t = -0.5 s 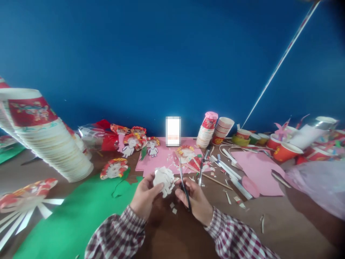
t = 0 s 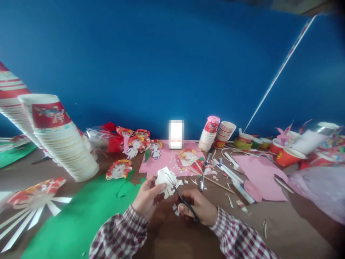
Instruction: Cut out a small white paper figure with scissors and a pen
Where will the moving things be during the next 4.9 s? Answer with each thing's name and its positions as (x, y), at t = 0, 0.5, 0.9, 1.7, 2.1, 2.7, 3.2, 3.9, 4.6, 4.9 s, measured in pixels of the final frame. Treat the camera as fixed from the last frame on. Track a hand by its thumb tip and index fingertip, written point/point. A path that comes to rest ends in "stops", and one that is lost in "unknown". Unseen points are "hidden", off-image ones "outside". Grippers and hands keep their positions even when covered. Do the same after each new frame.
left hand: (169, 183)/(165, 174) (172, 186)/(168, 179) stops

